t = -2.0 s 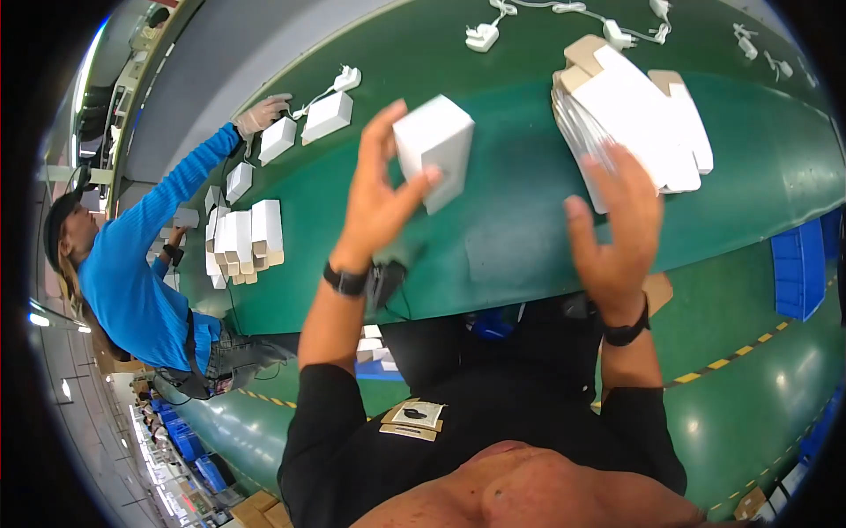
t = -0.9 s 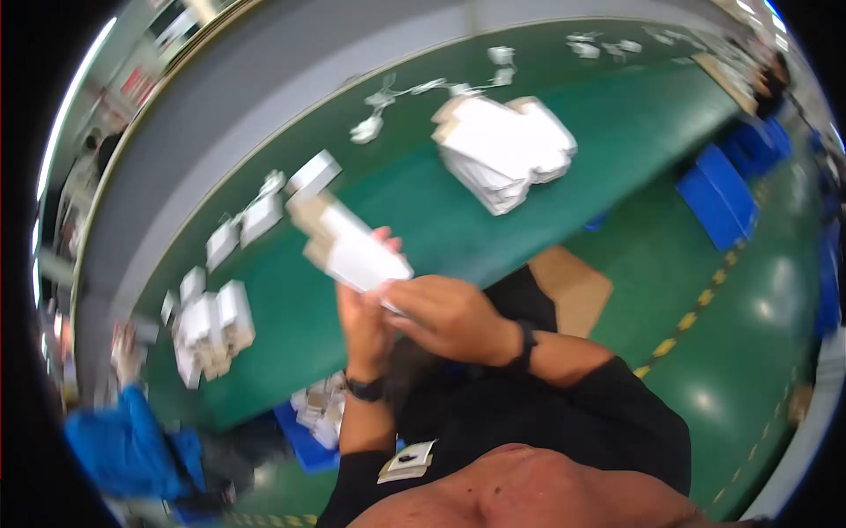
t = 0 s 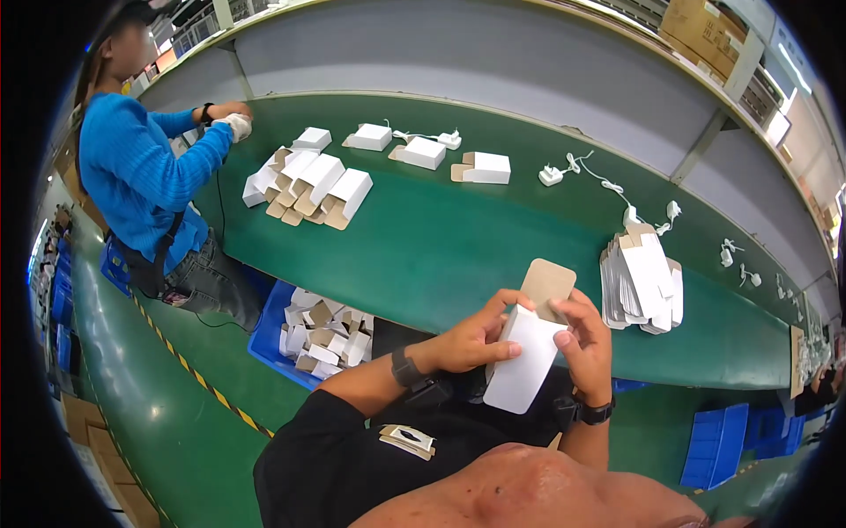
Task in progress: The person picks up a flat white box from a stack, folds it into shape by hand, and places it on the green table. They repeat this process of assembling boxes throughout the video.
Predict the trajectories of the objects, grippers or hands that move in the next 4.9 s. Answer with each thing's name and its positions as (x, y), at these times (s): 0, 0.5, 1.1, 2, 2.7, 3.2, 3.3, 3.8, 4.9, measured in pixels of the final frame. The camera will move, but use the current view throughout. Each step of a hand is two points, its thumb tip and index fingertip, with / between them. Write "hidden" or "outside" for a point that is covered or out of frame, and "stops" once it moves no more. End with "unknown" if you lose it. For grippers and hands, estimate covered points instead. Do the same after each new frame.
white cardboard box: (526, 350) (515, 349) (548, 359) (541, 178) (562, 169) stops
white cardboard box: hidden hidden (660, 280) (658, 257) (583, 299) (563, 354) (571, 351) (588, 368) (581, 322)
left hand: (517, 350)/(531, 299) (510, 336)/(517, 288) (523, 362)/(539, 317) (543, 195)/(555, 174) (545, 330)/(560, 290) (555, 336)/(558, 287) (560, 338)/(567, 293) (575, 347)/(574, 300) (576, 305)/(589, 278)
right hand: (555, 334)/(557, 303) (546, 324)/(545, 309) (560, 343)/(555, 326) (645, 293)/(655, 271) (588, 314)/(601, 284) (595, 338)/(605, 298) (600, 342)/(608, 301) (610, 343)/(608, 324) (602, 310)/(598, 288)

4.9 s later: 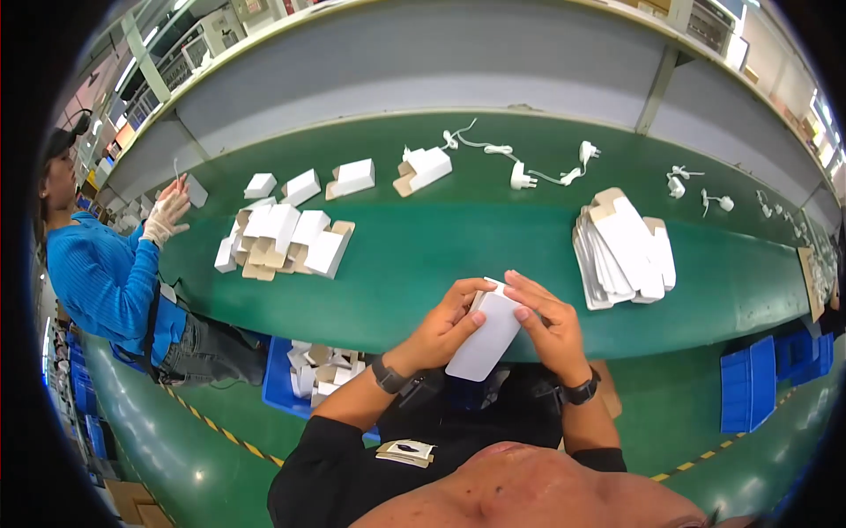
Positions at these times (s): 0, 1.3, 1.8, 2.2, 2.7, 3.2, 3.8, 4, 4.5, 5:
white cardboard box: (485, 333) (431, 172) stops
white cardboard box: (627, 238) (487, 292) (482, 357) (496, 379) (490, 381) (531, 407) (534, 232) (526, 185) (471, 175) (471, 175)
white cardboard box: hidden hidden hidden hidden hidden hidden (653, 237) (653, 237) (666, 235) (539, 274)
left hand: (479, 315)/(491, 283) (495, 338)/(497, 269) (486, 367)/(480, 291) (495, 368)/(503, 309) (491, 373)/(481, 299) (507, 393)/(512, 330) (504, 261)/(519, 220) (505, 198)/(525, 169) (552, 232)/(555, 207) (554, 341)/(545, 262)
right hand: (512, 314)/(506, 290) (509, 335)/(515, 305) (521, 354)/(523, 318) (525, 336)/(522, 303) (525, 345)/(518, 330) (539, 366)/(535, 349) (592, 296)/(601, 266) (637, 273)/(652, 249) (662, 263)/(662, 252) (546, 352)/(551, 331)

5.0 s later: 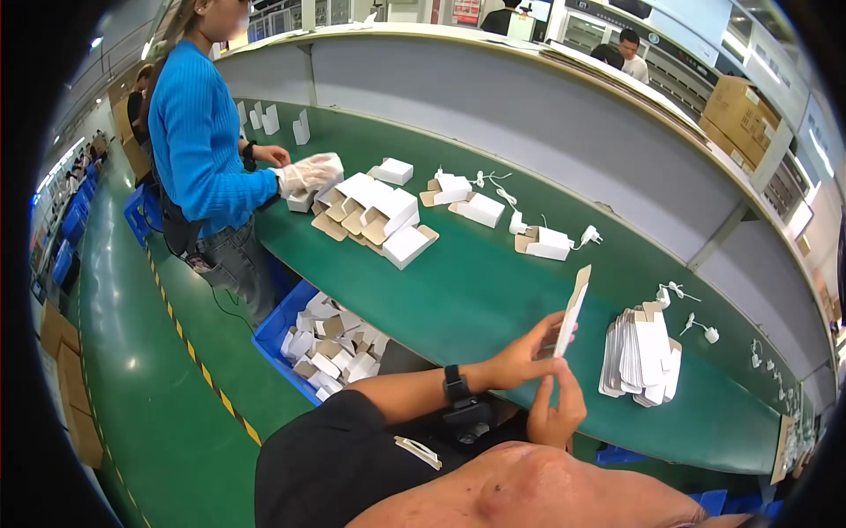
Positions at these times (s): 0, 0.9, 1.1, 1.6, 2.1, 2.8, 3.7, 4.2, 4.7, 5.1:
white cardboard box: (572, 314) (541, 392) (538, 397) (542, 382) (547, 385) (581, 255) (574, 245) stops
white cardboard box: hidden hidden hidden hidden (665, 335) (669, 347) (571, 304) (524, 392) (527, 399) (543, 401)
left hand: (563, 366)/(571, 316) (537, 396)/(554, 351) (537, 394)/(550, 357) (519, 398)/(536, 339) (522, 391)/(544, 353) (574, 265)/(592, 245) (565, 358)/(572, 317) (515, 394)/(526, 348) (528, 378)/(536, 339) (549, 383)/(548, 331)
right hand: (551, 375)/(561, 361) (570, 377)/(575, 354) (565, 384)/(569, 364) (556, 376)/(553, 368) (553, 384)/(553, 366) (650, 377)/(665, 367) (550, 380)/(558, 363) (540, 402)/(553, 377) (564, 387)/(564, 368) (573, 388)/(576, 373)

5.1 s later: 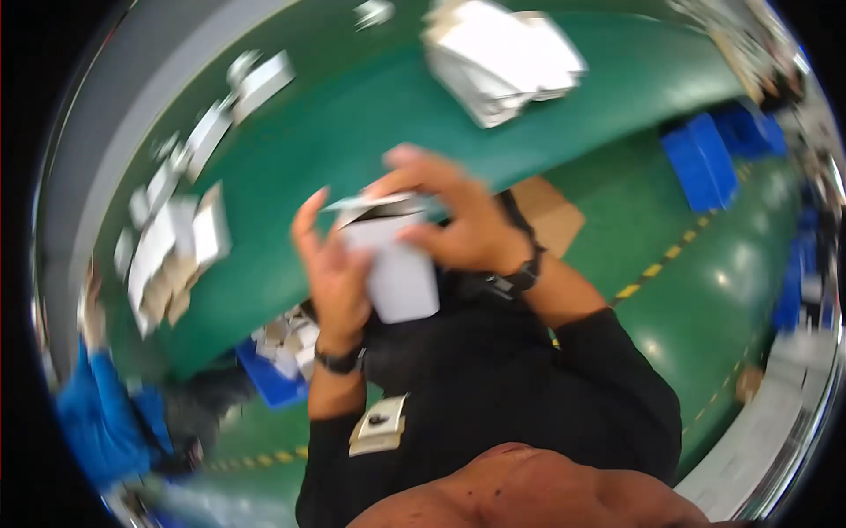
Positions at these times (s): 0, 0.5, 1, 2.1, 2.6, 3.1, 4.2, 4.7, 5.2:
white cardboard box: (393, 257) (381, 249) (381, 228) (291, 49) stops
white cardboard box: hidden hidden (454, 39) (422, 52) (391, 248) (416, 244) (414, 212) (347, 43) (294, 63)
white cardboard box: hidden hidden hidden hidden hidden hidden (505, 38) (505, 38) (444, 32)
left hand: (365, 252)/(312, 194) (397, 258)/(344, 198) (394, 223)/(381, 182) (348, 95)/(333, 65) (401, 298)/(380, 210) (389, 243)/(359, 193) (397, 207)/(384, 161) (343, 64)/(344, 28) (431, 67)/(409, 43)
right hand: (389, 233)/(376, 207) (409, 216)/(394, 206) (411, 195)/(397, 184) (456, 120)/(462, 89) (415, 224)/(411, 195) (414, 213)/(394, 197) (425, 184)/(399, 165) (514, 69)/(522, 46) (513, 84)/(510, 65)

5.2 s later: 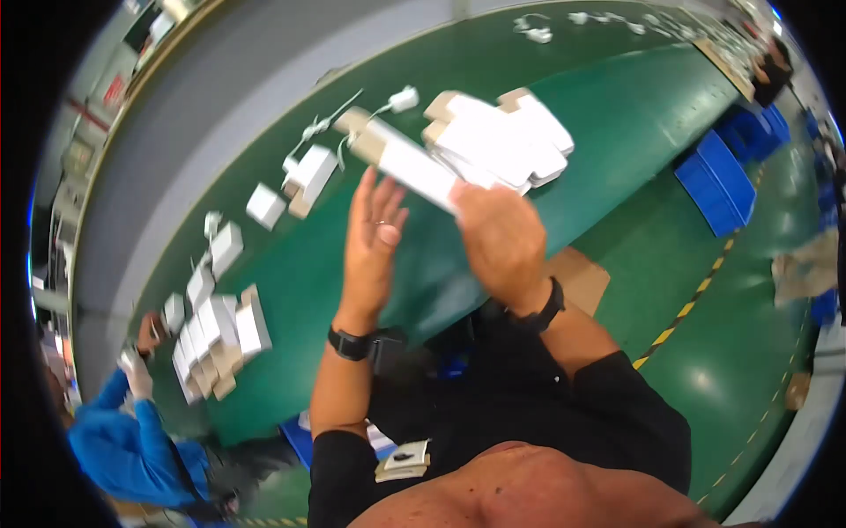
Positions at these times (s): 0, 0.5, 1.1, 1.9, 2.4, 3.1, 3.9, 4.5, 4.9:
white cardboard box: (403, 161) (403, 341) (433, 354) (415, 373) (425, 348) (319, 174) (286, 218) stops
white cardboard box: hidden hidden hidden hidden (475, 130) (475, 130) (467, 145) (418, 343) (409, 345)
left hand: (388, 214)/(378, 174) (397, 382)/(413, 311) (423, 346)/(399, 297) (441, 356)/(389, 309) (422, 334)/(399, 300) (342, 196)/(328, 163) (423, 236)/(413, 199) (435, 392)/(417, 298) (413, 350)/(371, 282)
right hand: (472, 212)/(465, 193) (430, 321)/(422, 289) (436, 320)/(412, 292) (424, 319)/(412, 310) (434, 317)/(419, 306) (479, 174)/(484, 129) (494, 185)/(481, 165) (445, 307)/(427, 282) (425, 304)/(413, 273)

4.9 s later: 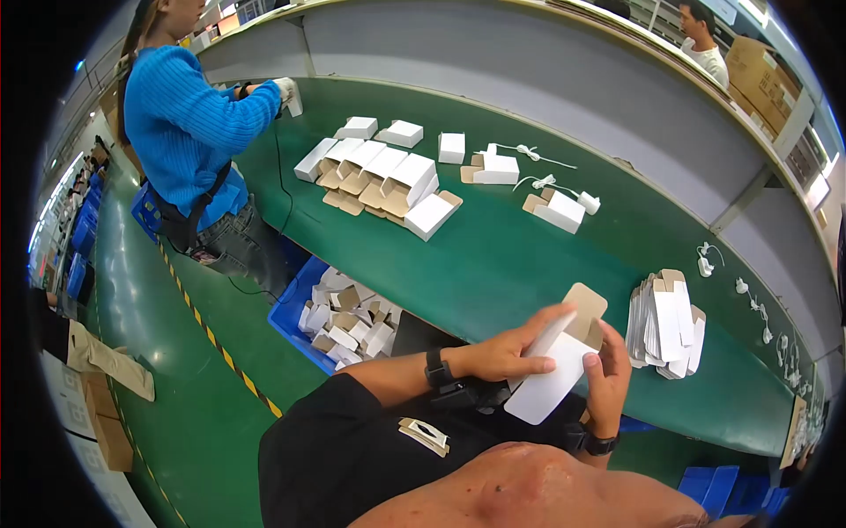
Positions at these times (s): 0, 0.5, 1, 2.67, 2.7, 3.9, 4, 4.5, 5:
white cardboard box: (556, 363) (543, 373) (540, 372) (561, 209) stops
white cardboard box: hidden hidden (673, 319) (627, 299) (605, 300) (541, 375) (541, 378) (548, 386) (564, 358)
left hand: (553, 368)/(569, 308) (545, 357)/(557, 308) (527, 374)/(554, 327) (606, 346)/(611, 304) (600, 345)/(605, 300) (526, 359)/(536, 322) (527, 360)/(532, 314) (526, 390)/(538, 332) (543, 346)/(553, 314)
right hand: (582, 354)/(591, 332) (582, 352)/(575, 340) (564, 352)/(564, 341) (622, 355)/(636, 339) (604, 360)/(619, 342) (554, 365)/(558, 342) (558, 368)/(562, 347) (556, 377)/(555, 363) (560, 366)/(572, 336)

